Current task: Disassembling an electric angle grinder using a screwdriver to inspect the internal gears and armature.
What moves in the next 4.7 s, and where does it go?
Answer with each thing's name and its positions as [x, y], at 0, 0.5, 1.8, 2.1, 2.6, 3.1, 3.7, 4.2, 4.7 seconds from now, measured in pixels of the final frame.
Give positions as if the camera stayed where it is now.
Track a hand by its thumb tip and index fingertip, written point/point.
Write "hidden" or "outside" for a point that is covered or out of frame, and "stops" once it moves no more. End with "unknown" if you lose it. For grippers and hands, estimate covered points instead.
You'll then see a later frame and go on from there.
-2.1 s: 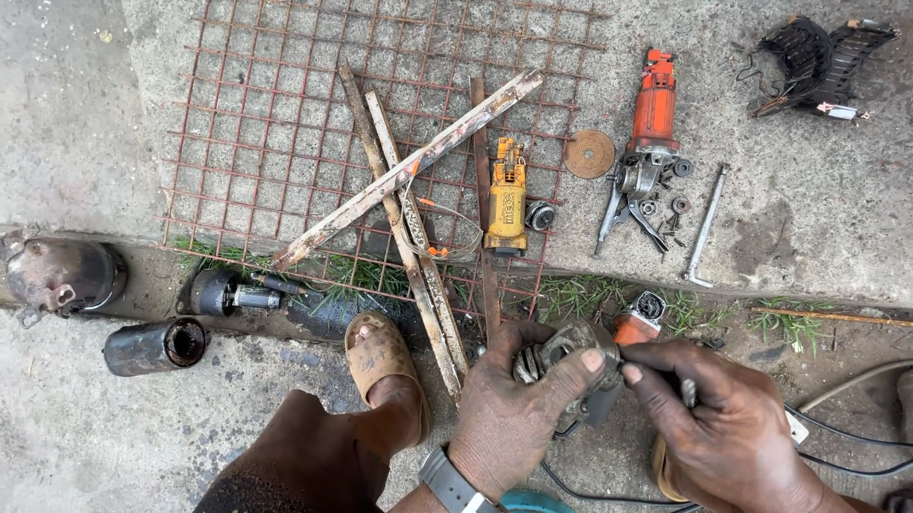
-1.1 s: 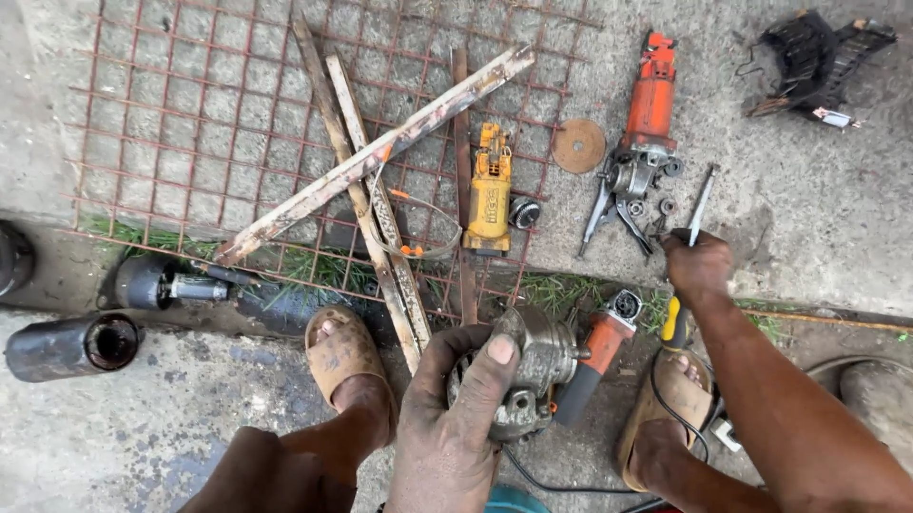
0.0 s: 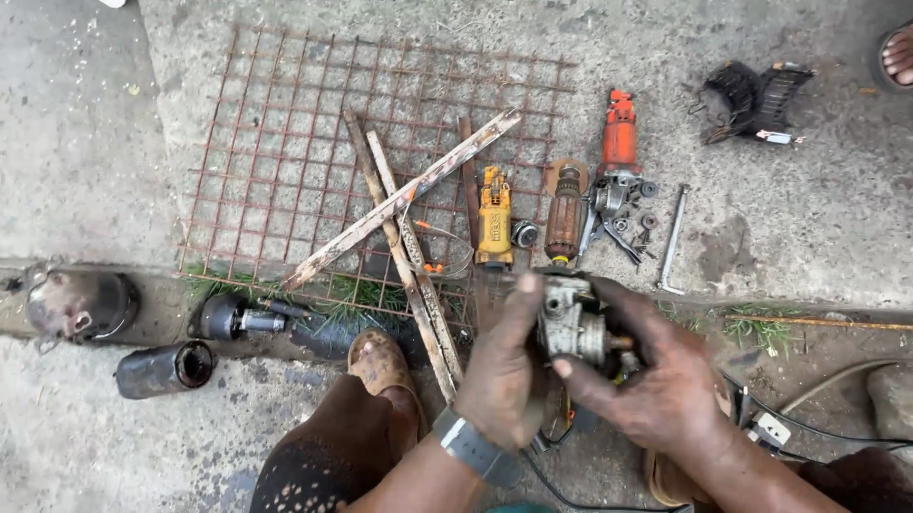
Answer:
grinder gear head with armature: [571, 306] [509, 253] [488, 237] [488, 244] [485, 237] [491, 241] [480, 247] [470, 252] [473, 253]
yellow and black screwdriver: [695, 389] [730, 322] [583, 388] [584, 388] [597, 381] [600, 388] [591, 394] [588, 367] [590, 365]
left hand: [529, 287]/[560, 284] [495, 257]/[502, 242] [494, 261]/[466, 199] [498, 265]/[471, 200] [514, 271]/[474, 205] [520, 275]/[481, 208] [482, 255]/[464, 217] [467, 245]/[450, 220] [465, 246]/[450, 223]
right hand: [573, 366]/[600, 286] [722, 259]/[679, 248] [601, 426]/[592, 380] [601, 423]/[591, 378] [610, 422]/[613, 368] [635, 413]/[608, 384] [628, 432]/[608, 393] [620, 414]/[630, 359] [615, 408]/[623, 352]

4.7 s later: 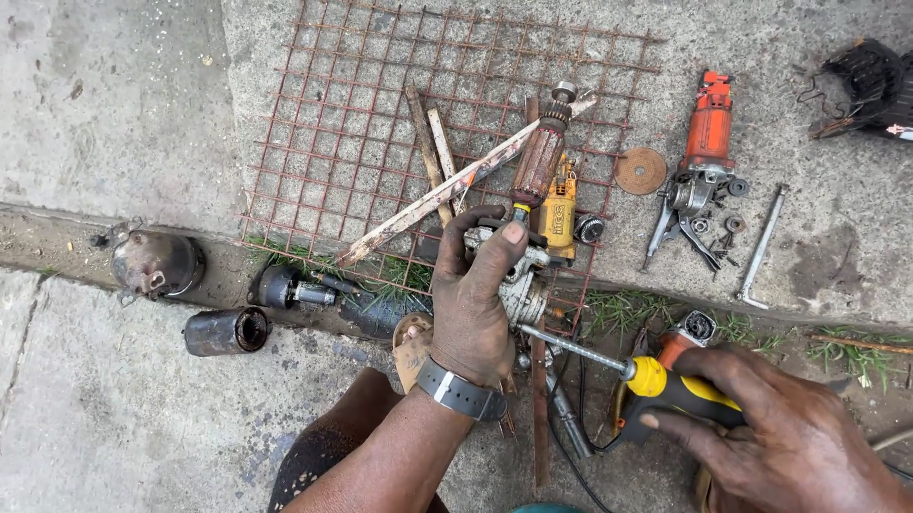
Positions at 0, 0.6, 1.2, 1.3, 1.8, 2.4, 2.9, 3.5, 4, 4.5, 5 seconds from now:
grinder gear head with armature: [522, 248] [523, 246] [526, 245] [526, 244] [527, 241] [531, 244] [529, 243] [536, 243] [544, 251] [578, 272] [583, 277]
yellow and black screwdriver: [645, 376] [649, 373] [652, 373] [649, 374] [649, 374] [656, 374] [654, 374] [659, 379] [656, 395] [657, 425] [660, 432]
left hand: [514, 240]/[499, 213] [517, 236]/[501, 211] [520, 236]/[504, 209] [518, 235]/[504, 209] [519, 235]/[504, 207] [525, 236]/[511, 209] [521, 235]/[507, 208] [532, 240]/[517, 210] [546, 248]/[531, 215] [598, 279]/[573, 241] [611, 287]/[585, 249]
right hand: [672, 426]/[686, 365] [685, 417]/[693, 368] [675, 416]/[683, 367] [683, 412]/[688, 365] [675, 423]/[693, 366] [682, 414]/[688, 369] [676, 420]/[700, 366] [676, 421]/[683, 371] [663, 419]/[643, 377] [653, 421]/[635, 425] [645, 412]/[624, 432]

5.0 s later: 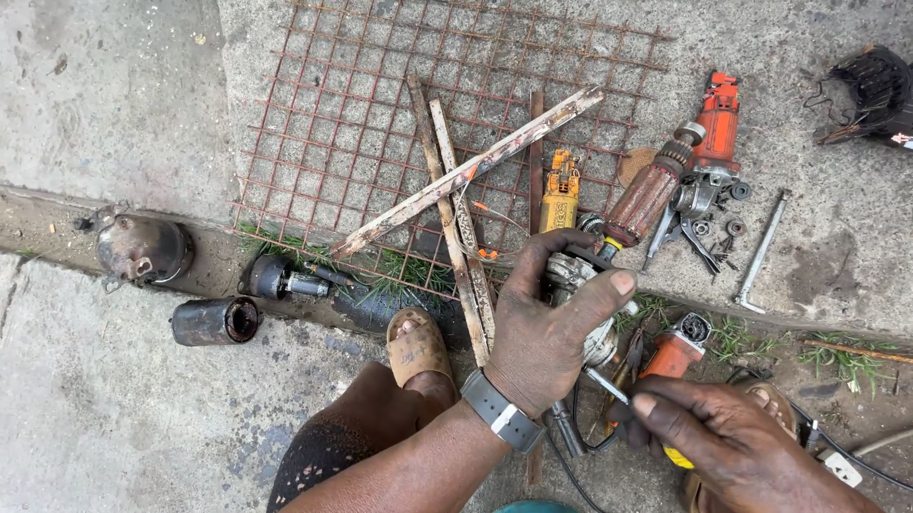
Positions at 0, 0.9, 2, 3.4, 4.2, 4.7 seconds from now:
yellow and black screwdriver: [662, 433] [626, 391] [644, 388] [636, 382] [638, 384] [648, 379]
left hand: [623, 288]/[595, 248] [632, 291]/[604, 253] [596, 268]/[574, 256] [590, 271]/[565, 265] [587, 270]/[560, 263] [592, 273]/[571, 266]
right hand: [647, 413]/[625, 432] [631, 419]/[634, 410] [624, 379]/[626, 344] [636, 388]/[628, 337] [635, 377]/[628, 329] [638, 368]/[636, 338]

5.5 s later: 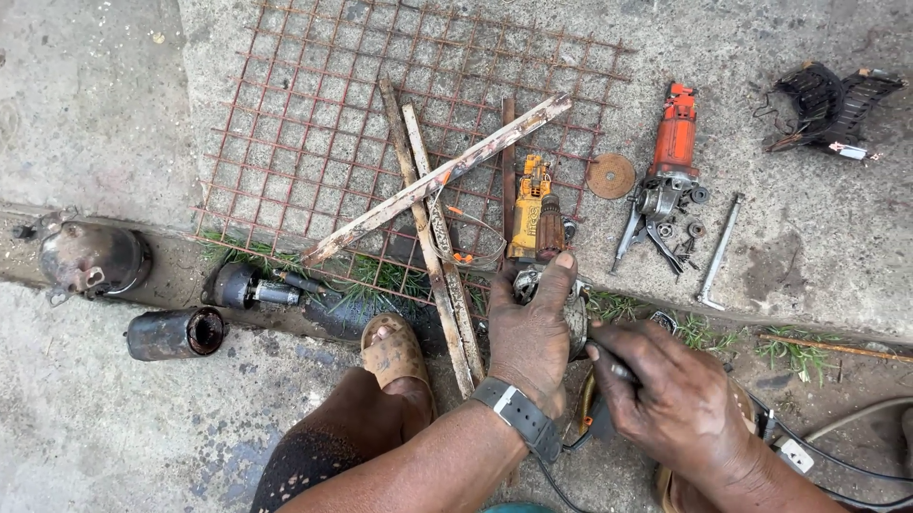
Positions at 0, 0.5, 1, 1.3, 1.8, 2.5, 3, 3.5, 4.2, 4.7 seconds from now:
yellow and black screwdriver: [622, 372] [614, 377] [637, 373] [629, 379] [636, 378] [640, 378] [628, 383] [642, 380] [627, 380] [634, 380]
right hand: [597, 352]/[604, 334] [599, 360]/[606, 349] [595, 360]/[604, 345] [599, 363]/[609, 353] [601, 366]/[609, 339] [598, 364]/[613, 348] [604, 359]/[610, 348] [601, 364]/[617, 348] [602, 369]/[613, 352] [603, 369]/[611, 345]

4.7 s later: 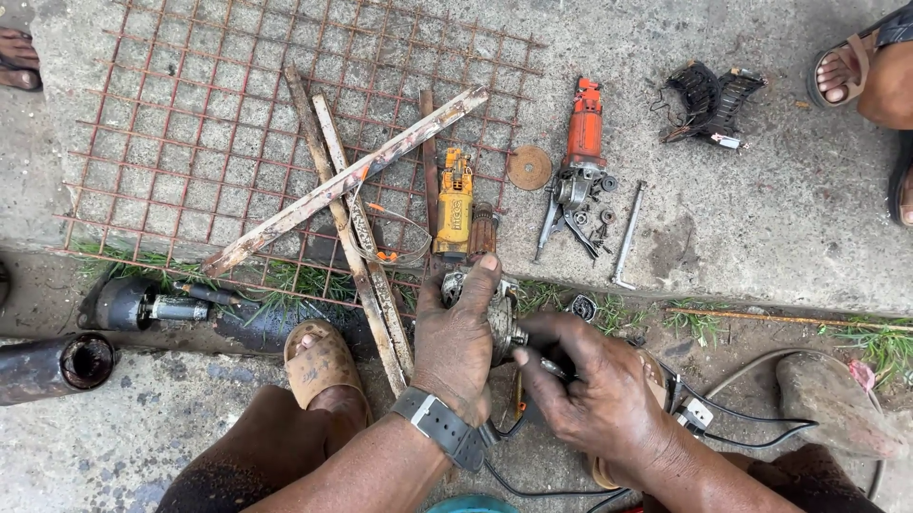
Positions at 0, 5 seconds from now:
yellow and black screwdriver: [552, 368] [758, 214]
black ribbed piece with metal ends: [693, 93] [722, 108]
right hand: [524, 361]/[529, 337] [745, 146]/[754, 148]

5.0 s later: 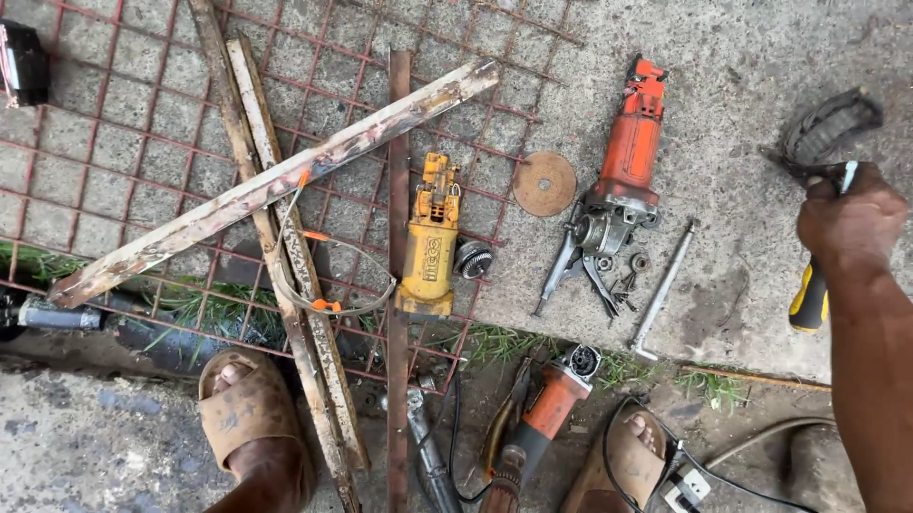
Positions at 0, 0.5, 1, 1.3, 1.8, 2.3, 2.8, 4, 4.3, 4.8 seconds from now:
grinder gear head with armature: hidden hidden outside outside [579, 505] [557, 458] [562, 449] [559, 453] [553, 443] [550, 446]
yellow and black screwdriver: [819, 271] [872, 173] [719, 226] outside outside outside outside outside outside outside
black ribbed piece with metal ends: [827, 128] [678, 10] [126, 62] [97, 138] stops
right hand: [832, 181]/[842, 186] [755, 44]/[744, 50] outside outside outside outside outside outside outside outside

